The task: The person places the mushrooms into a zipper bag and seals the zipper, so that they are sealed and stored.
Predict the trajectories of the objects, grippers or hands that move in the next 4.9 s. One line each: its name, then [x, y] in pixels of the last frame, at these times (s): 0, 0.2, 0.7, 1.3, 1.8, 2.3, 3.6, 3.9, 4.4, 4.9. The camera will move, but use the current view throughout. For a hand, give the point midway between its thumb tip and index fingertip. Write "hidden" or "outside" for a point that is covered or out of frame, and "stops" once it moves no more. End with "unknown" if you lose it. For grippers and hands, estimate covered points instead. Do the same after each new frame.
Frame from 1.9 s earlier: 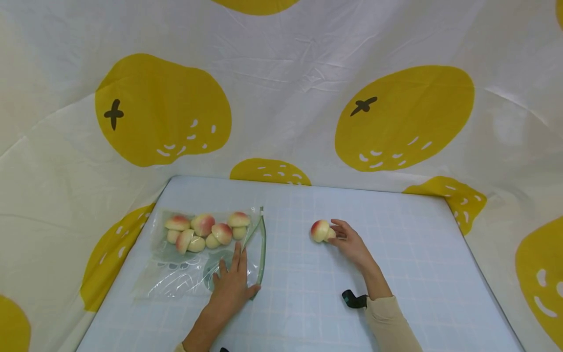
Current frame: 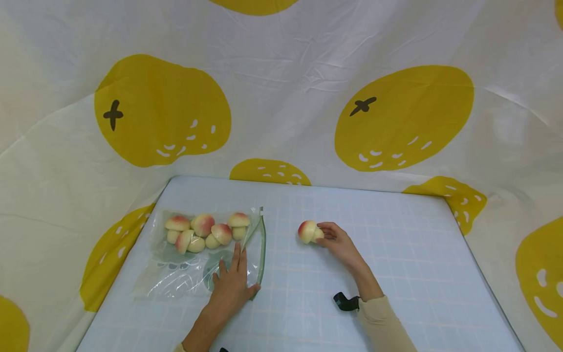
red-capped toy mushroom: [310, 233] [304, 233] [291, 233] [273, 238] [260, 245] [250, 246] [226, 244] stops
right hand: [317, 235] [311, 235] [297, 235] [279, 239] [265, 244] [253, 244] [247, 241] [254, 239] [268, 234] [277, 233]

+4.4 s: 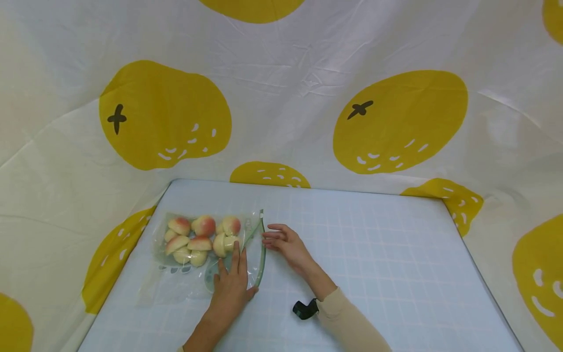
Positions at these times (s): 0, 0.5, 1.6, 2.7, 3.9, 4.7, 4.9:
left hand: [249, 272] [252, 270] [239, 251] [259, 206] [262, 211] stops
right hand: [268, 235] [277, 234] [281, 232] [275, 226] [264, 216] stops

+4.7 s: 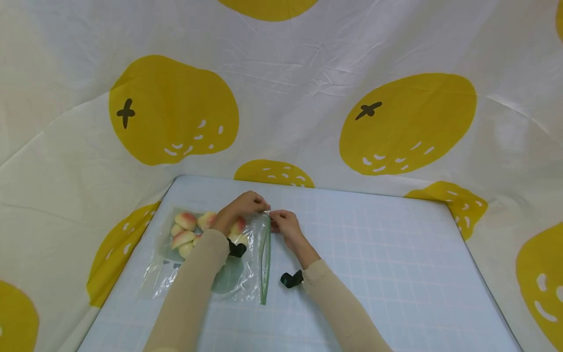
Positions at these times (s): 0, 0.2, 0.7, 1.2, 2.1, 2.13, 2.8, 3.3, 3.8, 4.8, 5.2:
right hand: [268, 215] [267, 216] [267, 219] [267, 223] [266, 233] [266, 233] [266, 241] [264, 246] [264, 252] [265, 269] [264, 276]

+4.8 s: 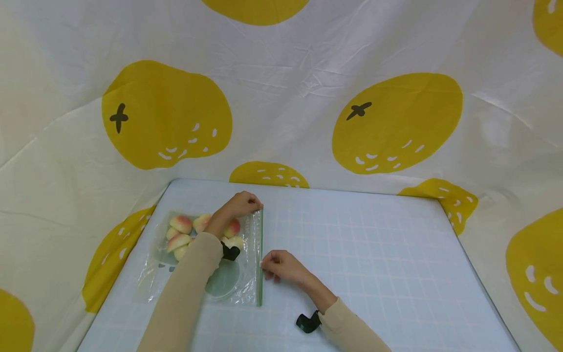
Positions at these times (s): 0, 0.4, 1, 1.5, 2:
right hand: [260, 269] [260, 276] [260, 288] [261, 301] [262, 307]

